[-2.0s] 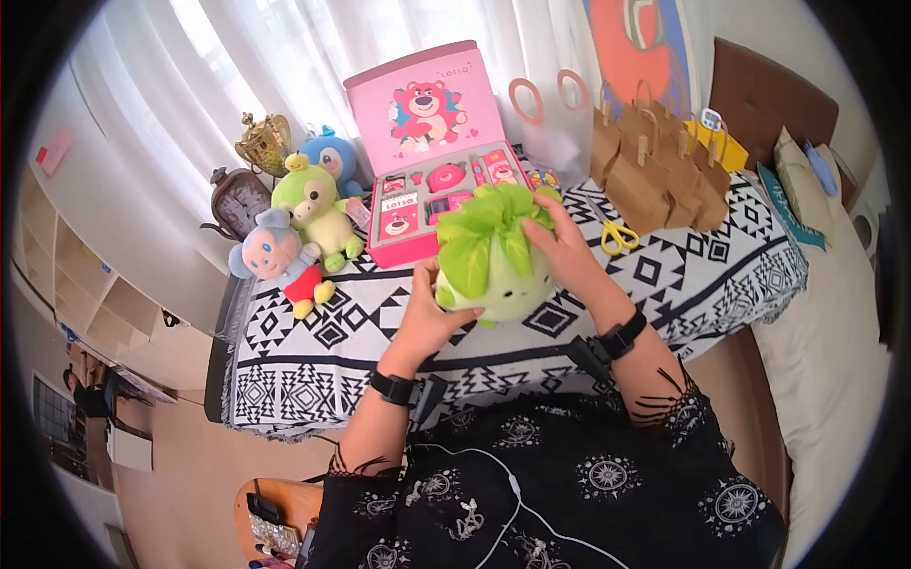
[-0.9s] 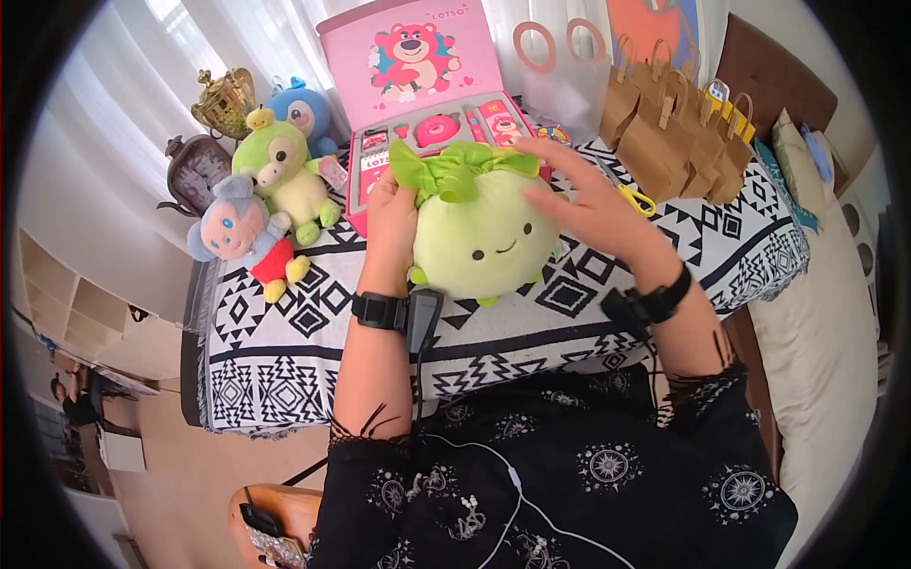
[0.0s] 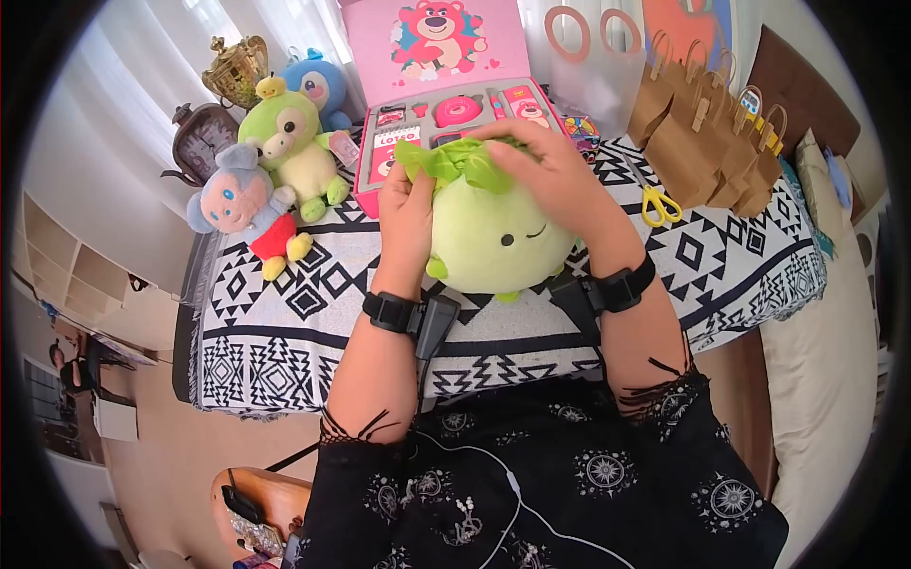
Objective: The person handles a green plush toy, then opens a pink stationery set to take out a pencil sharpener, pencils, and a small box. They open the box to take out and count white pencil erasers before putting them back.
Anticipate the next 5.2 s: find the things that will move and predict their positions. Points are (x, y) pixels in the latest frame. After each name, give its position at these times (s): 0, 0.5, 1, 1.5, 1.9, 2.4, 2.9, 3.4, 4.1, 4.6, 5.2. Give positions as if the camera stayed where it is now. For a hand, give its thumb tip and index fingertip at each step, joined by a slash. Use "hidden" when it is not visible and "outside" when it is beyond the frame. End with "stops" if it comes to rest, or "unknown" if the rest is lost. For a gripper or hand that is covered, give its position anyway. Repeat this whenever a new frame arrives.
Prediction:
green cabbage plush toy: (492, 225) (493, 222) (494, 236) (499, 233) (501, 227) (500, 224) (498, 223) (497, 223) (490, 205) (498, 197) (499, 192)
left hand: (430, 162)/(438, 152) (386, 175)/(366, 154) (450, 184)/(450, 164) (480, 198)/(465, 171) (465, 190)/(458, 165) (469, 187)/(457, 170) (463, 188)/(458, 158) (457, 189)/(436, 128) (432, 164)/(428, 140) (421, 162)/(460, 153) (424, 162)/(468, 161)
right hand: (484, 165)/(475, 143) (493, 186)/(492, 145) (475, 196)/(490, 159) (494, 165)/(492, 155) (510, 148)/(504, 143) (515, 151)/(519, 146) (510, 159)/(518, 153) (513, 164)/(523, 160) (513, 149)/(513, 139) (540, 129)/(526, 130) (546, 131)/(527, 126)

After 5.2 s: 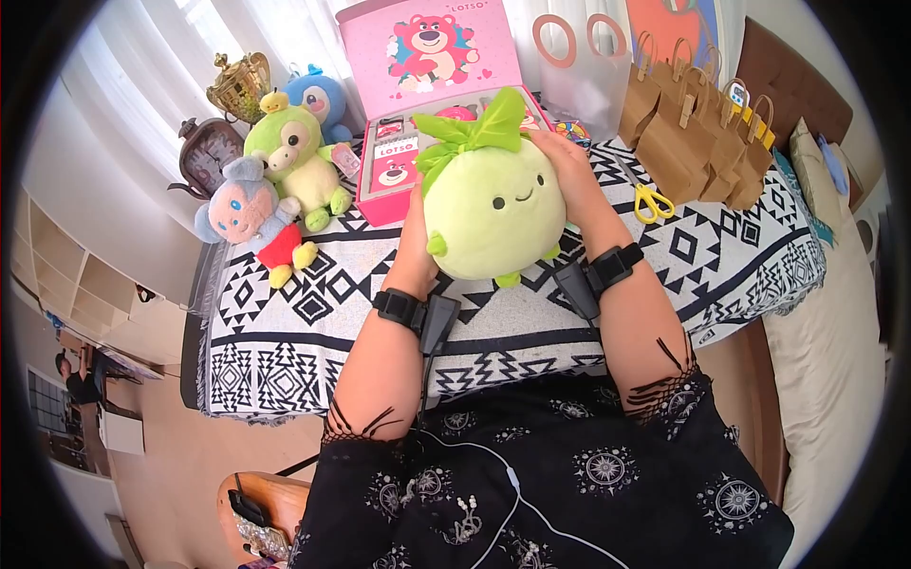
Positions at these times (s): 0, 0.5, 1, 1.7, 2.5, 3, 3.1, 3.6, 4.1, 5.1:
green cabbage plush toy: (492, 196) (481, 208) (479, 205) (481, 193) (444, 186) (439, 176) (448, 178) (453, 181) (456, 180) (439, 204)
left hand: (421, 171)/(462, 169) (424, 185)/(451, 173) (428, 182)/(457, 172) (408, 175)/(457, 172) (417, 194)/(453, 184) (425, 198)/(442, 185) (439, 210)/(444, 186) (442, 200)/(451, 179) (441, 194)/(455, 174) (424, 208)/(446, 189)
right hand: (535, 136)/(517, 132) (533, 191)/(498, 148) (509, 180)/(496, 154) (513, 154)/(503, 143) (532, 133)/(499, 141) (532, 157)/(488, 134) (542, 136)/(489, 136) (543, 125)/(487, 139) (550, 122)/(493, 134) (507, 169)/(478, 146)

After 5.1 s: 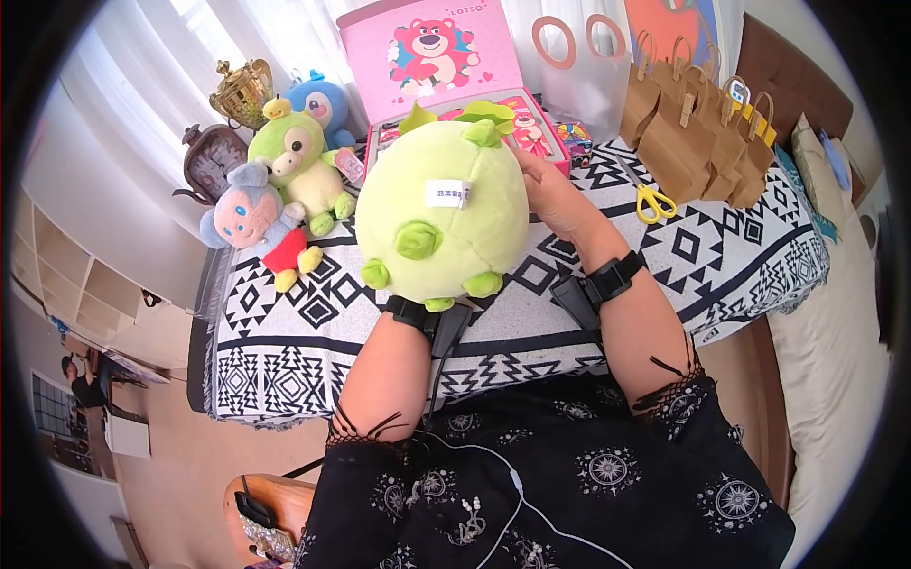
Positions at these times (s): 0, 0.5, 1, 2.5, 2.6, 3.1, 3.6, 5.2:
green cabbage plush toy: (443, 208) (442, 207) (447, 204) (493, 230) stops
left hand: (428, 212)/(449, 193) (425, 208)/(450, 189) (429, 198)/(456, 182) stops
right hand: (509, 172)/(480, 150) (509, 171)/(480, 150) (510, 151)/(474, 153) unknown

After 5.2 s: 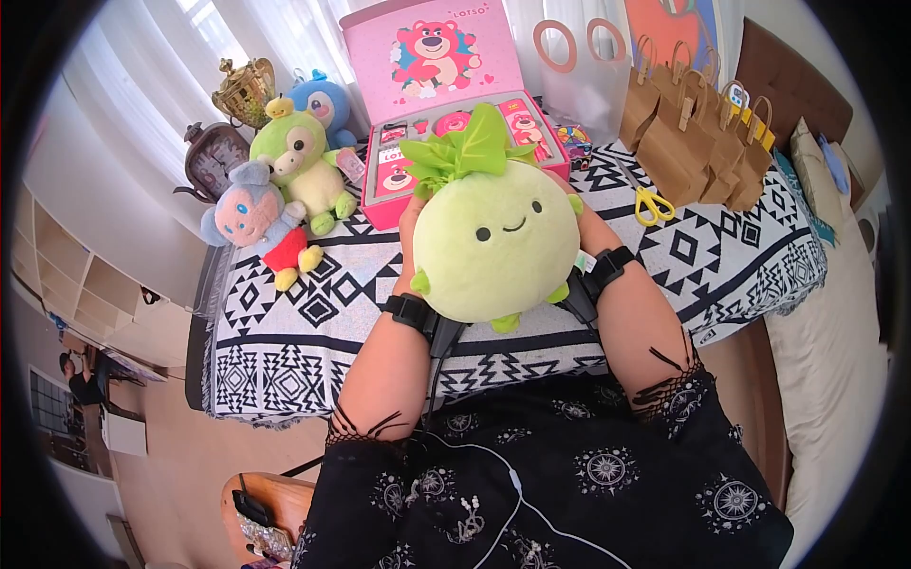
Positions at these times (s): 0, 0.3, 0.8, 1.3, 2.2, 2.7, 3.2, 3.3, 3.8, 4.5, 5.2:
green cabbage plush toy: (494, 230) (494, 227) (488, 224) (502, 232) (508, 248) (532, 243) (531, 213) (531, 209) (524, 205) (533, 211) (557, 236)
left hand: (431, 191)/(465, 187) (427, 186)/(449, 178) (394, 179)/(419, 174) (443, 186)/(412, 158) (476, 211)/(436, 172) (484, 191)/(480, 151) (486, 164)/(478, 140) (488, 175)/(487, 153) (486, 185)/(479, 113) (504, 213)/(504, 175) (533, 248)/(529, 217)
right hand: (521, 191)/(506, 178) (523, 157)/(509, 159) (512, 177)/(496, 146) (523, 171)/(506, 152) (513, 209)/(479, 146) (525, 205)/(487, 152) (520, 158)/(516, 142) (524, 148)/(518, 136) (511, 119)/(517, 119) (525, 99)/(530, 103) (578, 85)/(582, 81)

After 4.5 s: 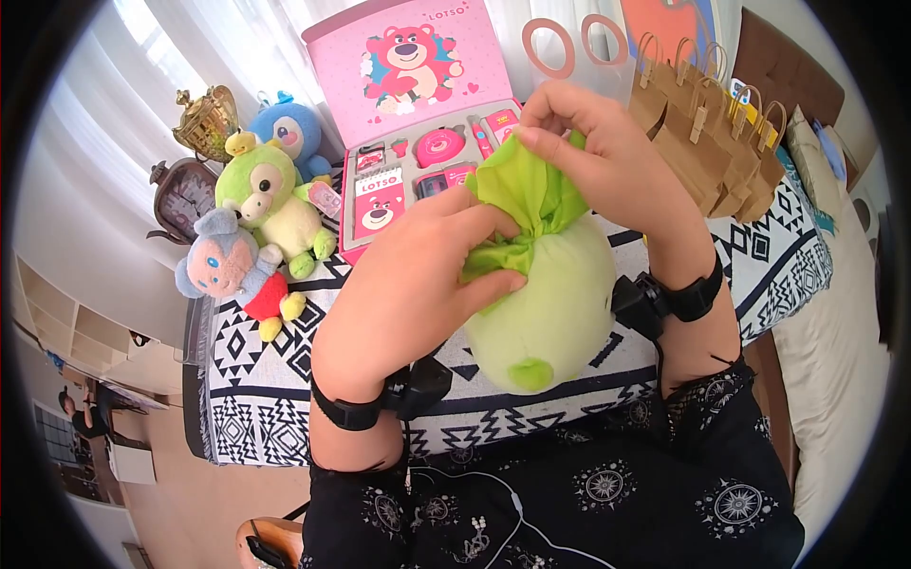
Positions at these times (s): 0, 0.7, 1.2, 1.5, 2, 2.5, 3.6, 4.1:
green cabbage plush toy: (538, 282) (568, 312) (548, 293) (552, 298) (553, 305) (556, 305) (556, 301) (553, 293)
left hand: (503, 282)/(501, 236) (539, 327)/(534, 289) (511, 263)/(499, 244) (507, 271)/(506, 261) (500, 283)/(504, 261) (511, 275)/(505, 250) (514, 273)/(503, 246) (518, 240)/(503, 223)
right hand: (525, 136)/(531, 138) (606, 130)/(612, 124) (554, 223)/(545, 217) (555, 237)/(548, 232) (560, 261)/(542, 252) (554, 256)/(545, 246) (550, 251)/(542, 244) (543, 227)/(539, 219)

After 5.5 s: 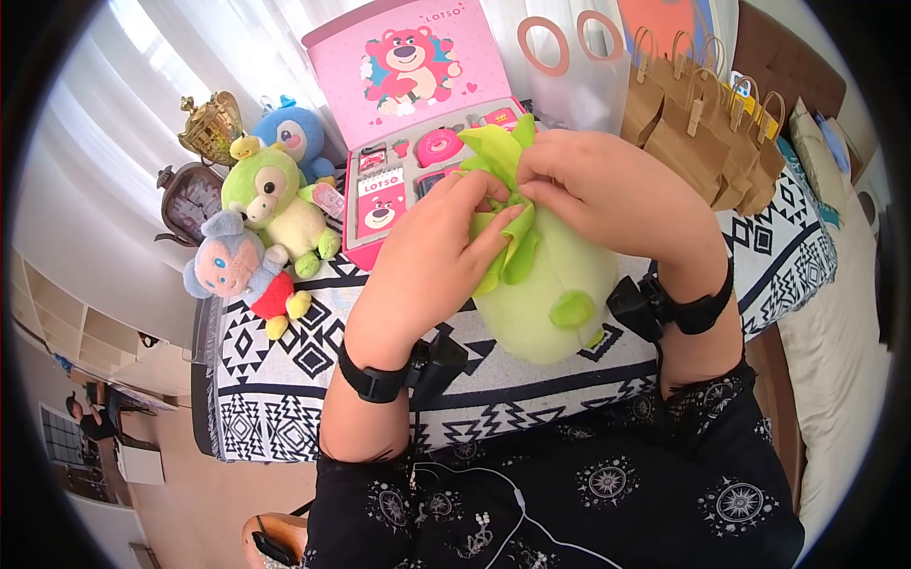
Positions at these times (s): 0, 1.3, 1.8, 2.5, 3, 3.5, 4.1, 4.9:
green cabbage plush toy: (541, 270) (518, 282) stops
left hand: (513, 220)/(495, 203) (459, 152)/(482, 171) (452, 143)/(484, 159) (454, 147)/(484, 168) (467, 151)/(486, 173) (462, 150)/(483, 173) (466, 151)/(485, 176) (455, 158)/(472, 157)
right hand: (539, 187)/(537, 179) (475, 141)/(464, 149) (467, 154)/(440, 155) (469, 155)/(444, 158) (476, 154)/(454, 158) (473, 164)/(451, 160) (478, 153)/(455, 159) (469, 153)/(454, 154)

